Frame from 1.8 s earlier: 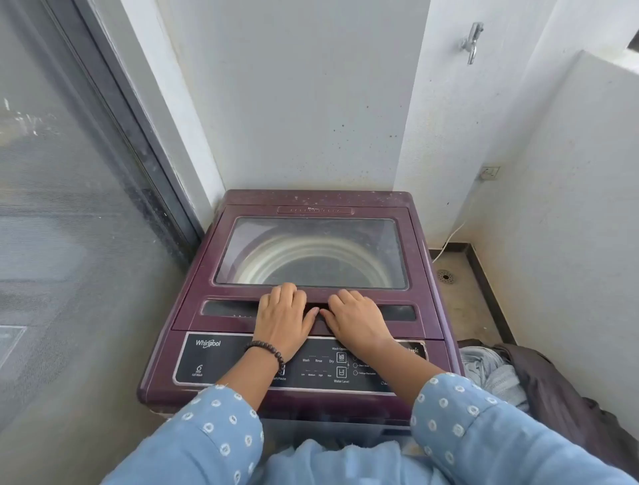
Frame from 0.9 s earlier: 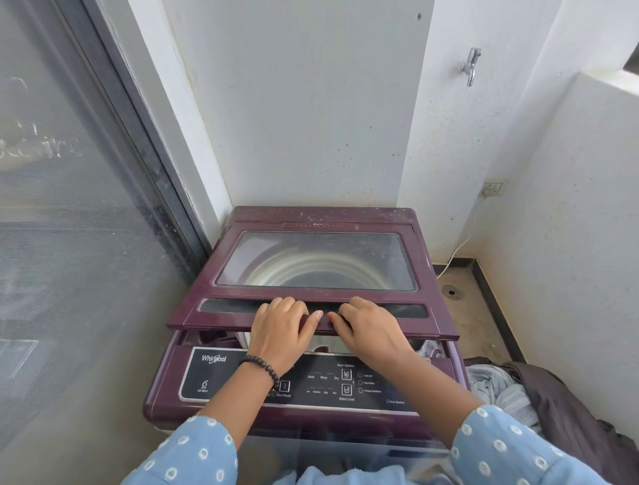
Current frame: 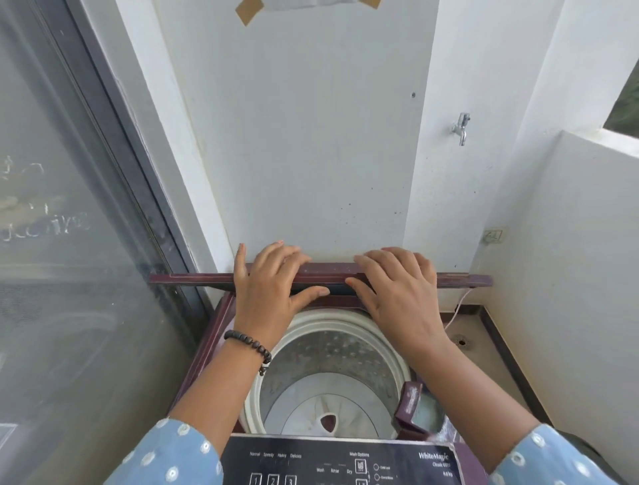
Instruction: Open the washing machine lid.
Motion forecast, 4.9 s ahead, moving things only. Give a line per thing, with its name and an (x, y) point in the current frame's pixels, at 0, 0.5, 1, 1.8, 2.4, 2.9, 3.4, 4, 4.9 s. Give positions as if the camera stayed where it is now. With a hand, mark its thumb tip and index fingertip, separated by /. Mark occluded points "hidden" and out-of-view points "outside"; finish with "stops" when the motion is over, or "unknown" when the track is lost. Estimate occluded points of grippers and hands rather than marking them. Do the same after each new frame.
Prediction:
maroon washing machine lid with glass window: (324, 282) (329, 256) (328, 243) (329, 238) (327, 239) (327, 238) (325, 226) stops
left hand: (327, 284)/(305, 264) (325, 222)/(299, 204) (306, 196)/(297, 175) (311, 176)/(303, 150) (314, 175)/(306, 151) (322, 185)/(304, 154) (320, 252)/(301, 222) (316, 356)/(297, 331) (313, 368)/(291, 333)
right hand: (354, 274)/(362, 263) (369, 231)/(361, 210) (368, 188)/(360, 168) (359, 166)/(359, 162) (356, 167)/(357, 163) (349, 175)/(356, 151) (336, 247)/(350, 219) (320, 345)/(334, 315) (327, 374)/(340, 338)

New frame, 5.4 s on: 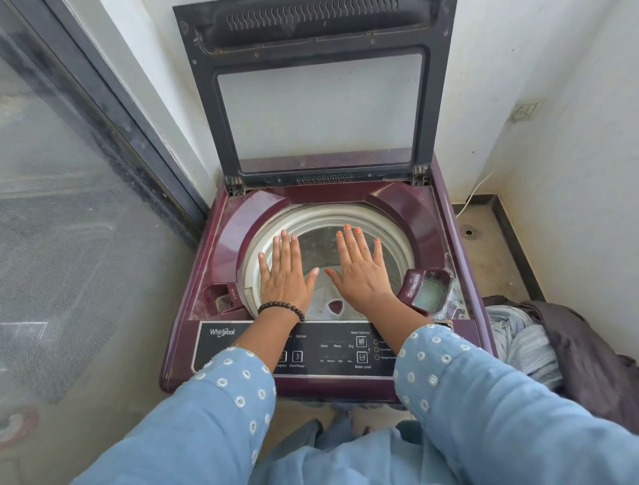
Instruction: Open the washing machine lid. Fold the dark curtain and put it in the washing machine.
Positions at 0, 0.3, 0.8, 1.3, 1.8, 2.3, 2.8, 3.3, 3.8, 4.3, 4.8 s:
left hand: (315, 264)/(289, 232) (325, 263)/(300, 231) (346, 245)/(327, 210) (381, 244)/(367, 205) (426, 256)/(417, 213) (505, 267)/(501, 218) (578, 298)/(580, 248) (612, 357)/(614, 315) (632, 387)/(619, 351) (611, 390)/(603, 358) (596, 394)/(584, 362)
right hand: (329, 265)/(342, 230) (330, 266)/(347, 230) (351, 247)/(374, 215) (395, 241)/(425, 210) (445, 255)/(482, 229) (515, 285)/(566, 273) (570, 310)/(623, 303) (614, 372)/outside (619, 393)/outside (590, 389)/(635, 389) (596, 407)/(633, 383)

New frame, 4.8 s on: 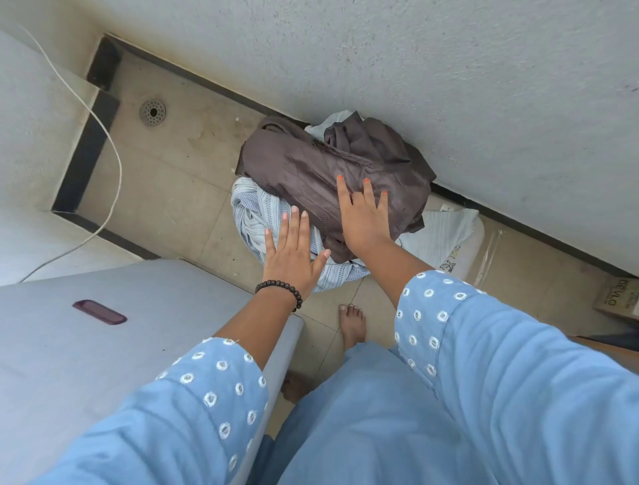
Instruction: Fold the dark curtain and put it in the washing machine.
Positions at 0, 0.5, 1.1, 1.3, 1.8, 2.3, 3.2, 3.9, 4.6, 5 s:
dark brown eyelet curtain: (334, 175) (337, 179) (326, 198) (325, 215) (311, 240) (311, 279) (315, 270) (336, 202) (245, 374) (133, 482)
left hand: (328, 245)/(300, 212) (319, 242)/(290, 208) (276, 200)/(274, 198) (229, 178)/(278, 203) (200, 178)/(203, 194) (332, 394)/(354, 317) (177, 231)/(139, 109) unknown
right hand: (350, 227)/(345, 173) (346, 215)/(340, 216) (346, 198)/(339, 210) (353, 238)/(361, 247) (357, 192)/(334, 230) (326, 232)/(315, 214) unknown

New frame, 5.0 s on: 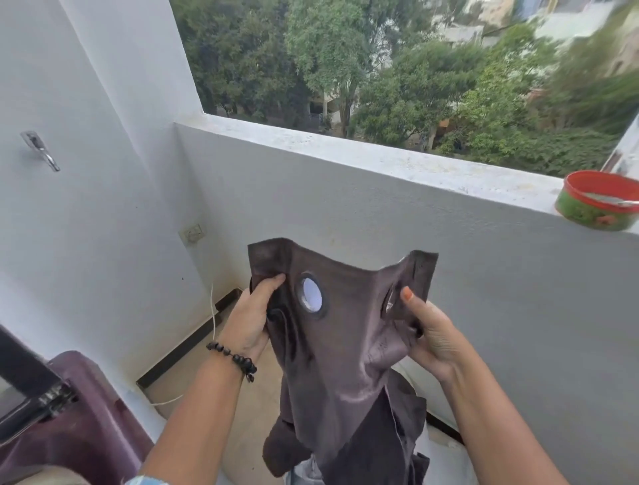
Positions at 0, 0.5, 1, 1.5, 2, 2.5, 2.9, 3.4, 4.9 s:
dark brown eyelet curtain: (344, 360) (327, 372) (357, 413) (344, 434) (333, 445) (348, 414) (335, 437) (348, 424) (334, 435)
left hand: (284, 276)/(298, 271) (285, 313)/(275, 275) (323, 366)/(325, 356) (324, 345)/(331, 342) (343, 338)/(336, 333) (315, 341)/(314, 350) (335, 337)/(349, 334) (332, 395)/(340, 372) (327, 314)/(338, 316)
right hand: (391, 292)/(379, 289) (360, 284)/(359, 282) (417, 297)/(409, 286) (394, 316)/(379, 300) (309, 381)/(331, 306) (373, 328)/(398, 269) (311, 393)/(340, 297) (349, 356)/(361, 301) (323, 398)/(340, 295)

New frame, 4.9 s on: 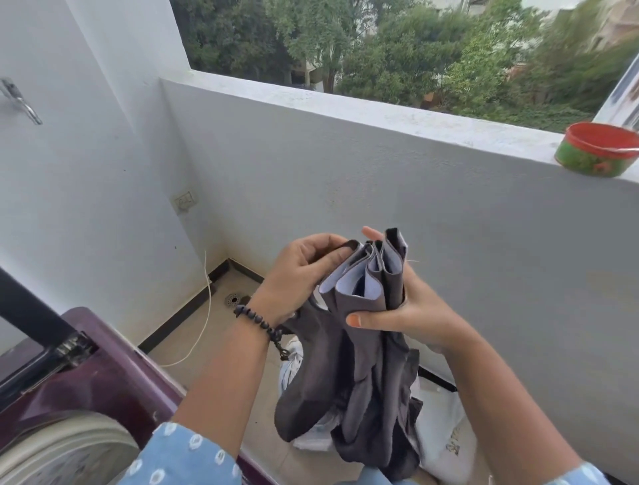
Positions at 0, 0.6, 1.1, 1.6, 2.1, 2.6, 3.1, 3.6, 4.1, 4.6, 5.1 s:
dark brown eyelet curtain: (359, 355) (379, 329) (363, 350) (378, 330) (368, 340) (366, 334) (373, 323) (369, 283) (370, 262) (398, 275) (394, 282)
left hand: (347, 251)/(358, 253) (310, 282)/(316, 285) (350, 246)/(356, 245) (310, 294)/(311, 289) (335, 243)/(351, 252) (380, 249)/(337, 201) (339, 236)/(337, 210) (298, 192)/(301, 177) (311, 192)/(327, 193) (305, 206)/(282, 213) (363, 257)/(358, 205)
right hand: (349, 323)/(359, 234) (408, 286)/(407, 228) (346, 325)/(347, 239) (387, 282)/(387, 235) (357, 308)/(355, 242) (332, 289)/(358, 205) (312, 301)/(365, 173) (339, 293)/(404, 163) (343, 256)/(378, 167) (388, 222)/(391, 222) (364, 237)/(355, 204)

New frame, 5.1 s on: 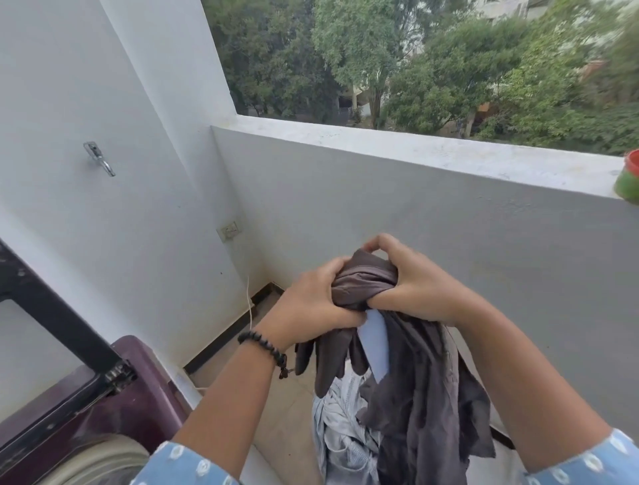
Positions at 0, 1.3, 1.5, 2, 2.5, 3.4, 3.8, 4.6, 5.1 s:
dark brown eyelet curtain: (399, 345) (361, 277) (362, 278) (337, 288) (354, 306) (360, 353) (352, 331) (313, 260) (328, 276)
left hand: (367, 315)/(366, 258) (263, 225)/(264, 215) (258, 226)/(260, 213) (234, 242)/(246, 217) (319, 292)/(310, 274) (339, 317)/(337, 269) (313, 266)/(296, 237) (235, 206)/(221, 206) (312, 278)/(291, 266)
right hand: (367, 295)/(358, 260) (370, 310)/(367, 296) (375, 307)/(363, 295) (334, 337)/(352, 252) (354, 270)/(366, 245) (337, 301)/(330, 265) (347, 309)/(340, 253) (328, 309)/(330, 258) (340, 248)/(358, 223)

